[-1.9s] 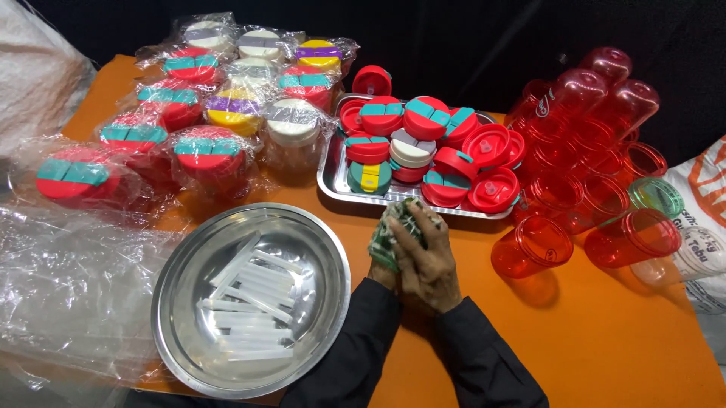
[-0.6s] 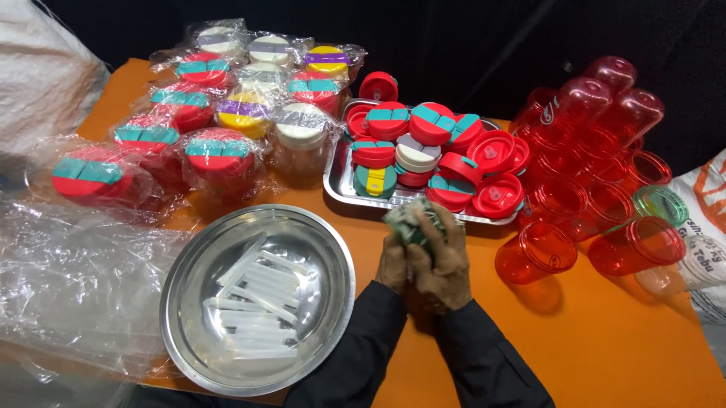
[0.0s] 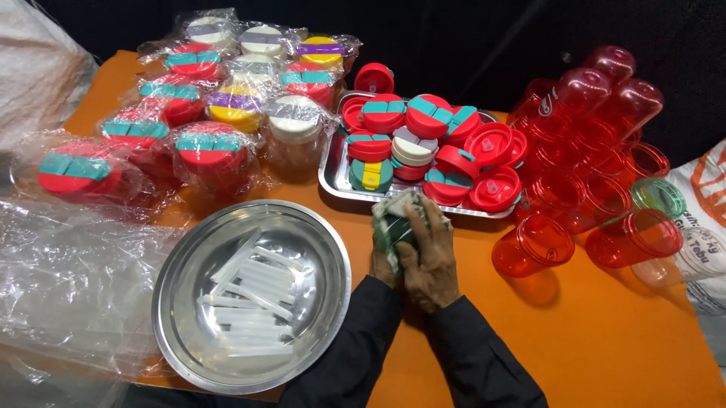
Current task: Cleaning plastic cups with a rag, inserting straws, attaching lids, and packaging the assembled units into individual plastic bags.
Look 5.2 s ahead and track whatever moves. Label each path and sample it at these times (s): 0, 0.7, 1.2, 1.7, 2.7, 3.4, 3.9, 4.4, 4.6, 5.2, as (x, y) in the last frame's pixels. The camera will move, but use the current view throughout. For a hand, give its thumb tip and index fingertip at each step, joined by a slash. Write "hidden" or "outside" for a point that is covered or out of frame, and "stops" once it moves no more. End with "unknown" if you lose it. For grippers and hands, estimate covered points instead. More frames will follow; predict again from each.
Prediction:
green leaf-patterned rag: (397, 224) (451, 293) (530, 316) (541, 321) stops
red lid with teal flaps: (413, 244) (420, 237) (433, 251) (427, 251) (422, 254) (422, 254) (422, 254) (409, 255) stops
translucent plastic straw: hidden hidden hidden hidden hidden (323, 220) (444, 216) (432, 220) (437, 225) (421, 236)
left hand: (392, 217)/(410, 216) (438, 234)/(422, 211) (456, 266)/(430, 226) (457, 271)/(423, 218) (287, 327)/(277, 291) (288, 288)/(290, 258) (444, 298)/(397, 238) (432, 284)/(403, 219) (431, 275)/(403, 226) (411, 256)/(411, 243)
right hand: (400, 246)/(408, 208) (477, 310)/(468, 286) (521, 323)/(559, 312) (542, 330)/(557, 315) (294, 266)/(291, 258) (330, 237)/(329, 222) (442, 224)/(445, 221) (428, 226)/(434, 221) (426, 230)/(429, 223) (412, 236)/(413, 230)

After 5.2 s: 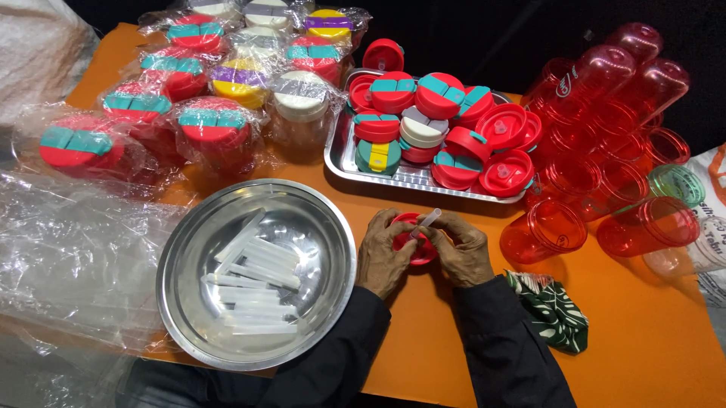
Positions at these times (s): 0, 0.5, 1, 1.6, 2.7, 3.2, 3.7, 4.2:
right hand: (418, 222)/(419, 216) (419, 227)/(420, 224) (420, 232)/(421, 227) (419, 228)/(426, 230) (414, 234)/(412, 215) (417, 233)/(414, 230) (414, 231)/(417, 233) (414, 230)/(421, 233)

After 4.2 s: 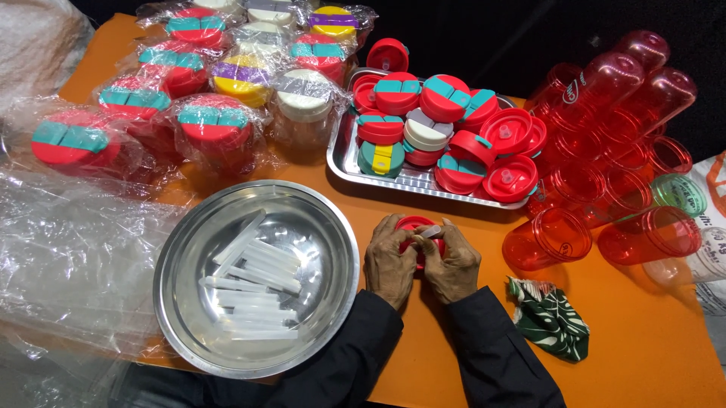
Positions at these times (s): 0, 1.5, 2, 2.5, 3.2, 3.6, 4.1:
green leaf-patterned rag: (550, 320) (550, 320) (550, 320) (550, 320) (419, 277) (421, 217) (450, 216)
red lid with teal flaps: (417, 241) (421, 242) (421, 243) (422, 242) (405, 238) stops
translucent plastic straw: (429, 232) (423, 234) (420, 234) (419, 226) (413, 200) (409, 196) (424, 212)
left hand: (413, 244)/(416, 237) (428, 243)/(414, 226) (439, 270)/(408, 213) (447, 267)/(403, 217) (394, 227)/(393, 217) (381, 217)/(385, 221) (393, 221)/(396, 214)
right hand: (418, 233)/(425, 236) (413, 240)/(428, 217) (459, 254)/(453, 222) (507, 292)/(522, 284) (433, 300)/(433, 277) (423, 241)/(427, 235) (456, 233)/(463, 223)

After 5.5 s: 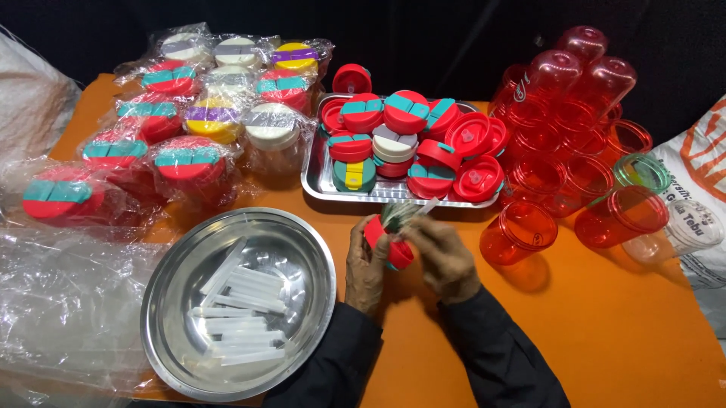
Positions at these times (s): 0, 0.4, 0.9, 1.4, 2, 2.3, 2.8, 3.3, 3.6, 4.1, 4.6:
green leaf-patterned rag: (399, 216) (395, 220) (394, 219) (421, 236) (405, 212) (421, 217) (396, 217) (444, 206) (404, 243) (408, 265) (447, 312)
red lid with teal flaps: (387, 243) (385, 245) (385, 250) (390, 242) (390, 240) (395, 243) (398, 247) (386, 248) (386, 246) (372, 237) (381, 243)
translucent plastic straw: (420, 213) (421, 216) (408, 233) (408, 220) (427, 211) (437, 206) (432, 223) (414, 229) (413, 226) (395, 211) (413, 223)
left hand: (383, 235)/(373, 216) (376, 229)/(383, 223) (353, 223)/(386, 225) (367, 227)/(384, 222) (393, 240)/(376, 222) (413, 252)/(382, 221) (424, 263)/(377, 212) (374, 237)/(387, 233) (369, 227)/(391, 223) (353, 226)/(368, 220) (386, 243)/(370, 224)
right hand: (421, 240)/(408, 225) (415, 246)/(401, 231) (420, 228)/(416, 220) (428, 223)/(425, 217) (426, 229)/(424, 219) (439, 225)/(433, 217) (421, 239)/(414, 228) (462, 214)/(461, 206) (419, 230)/(420, 223) (422, 253)/(421, 242) (503, 271)/(524, 262)

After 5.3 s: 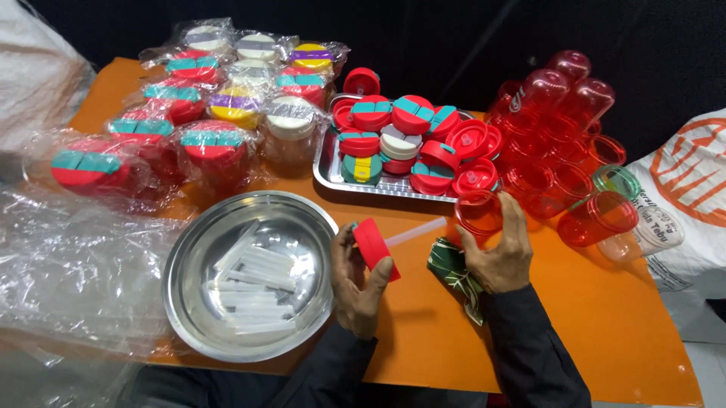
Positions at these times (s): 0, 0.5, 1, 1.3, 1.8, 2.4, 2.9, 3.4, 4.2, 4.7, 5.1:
red lid with teal flaps: (374, 249) (380, 190) (402, 209) (401, 212) (399, 210) (397, 211) stops
transparent red cup: (476, 220) (393, 237) (400, 245) (403, 249) (404, 246) (392, 240) (386, 243) stops
left hand: (389, 263)/(352, 225) (407, 215)/(370, 154) (415, 238)/(400, 188) (419, 242)/(395, 176) (425, 238)/(374, 186) (417, 236)/(374, 202) (412, 238)/(373, 200) (412, 236)/(371, 198) stops
right hand: (456, 227)/(500, 193) (377, 238)/(420, 190) (378, 243)/(423, 201) (388, 239)/(425, 194) (394, 262)/(414, 204) (439, 220)/(440, 197) (387, 245)/(379, 182) (392, 250)/(390, 181) (404, 248)/(375, 190) (401, 240)/(385, 180) (388, 242)/(388, 186)

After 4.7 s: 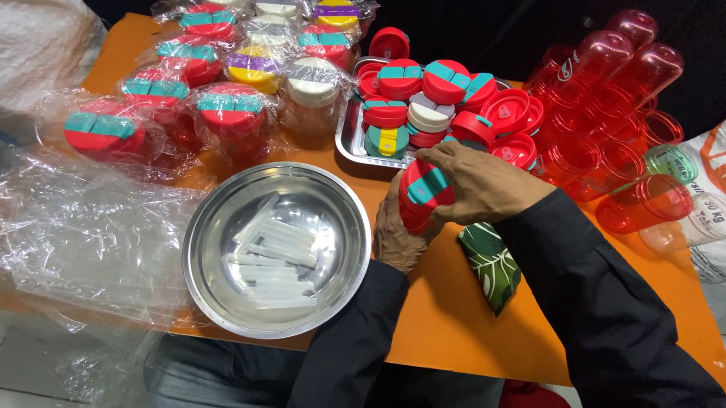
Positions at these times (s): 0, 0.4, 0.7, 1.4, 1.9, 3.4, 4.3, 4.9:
right hand: (434, 219)/(419, 152) (420, 221)/(421, 159) (406, 216)/(429, 160) (428, 232)/(415, 149) (409, 202)/(456, 179) (417, 234)/(417, 145) (419, 231)/(411, 156) (418, 224)/(422, 163)

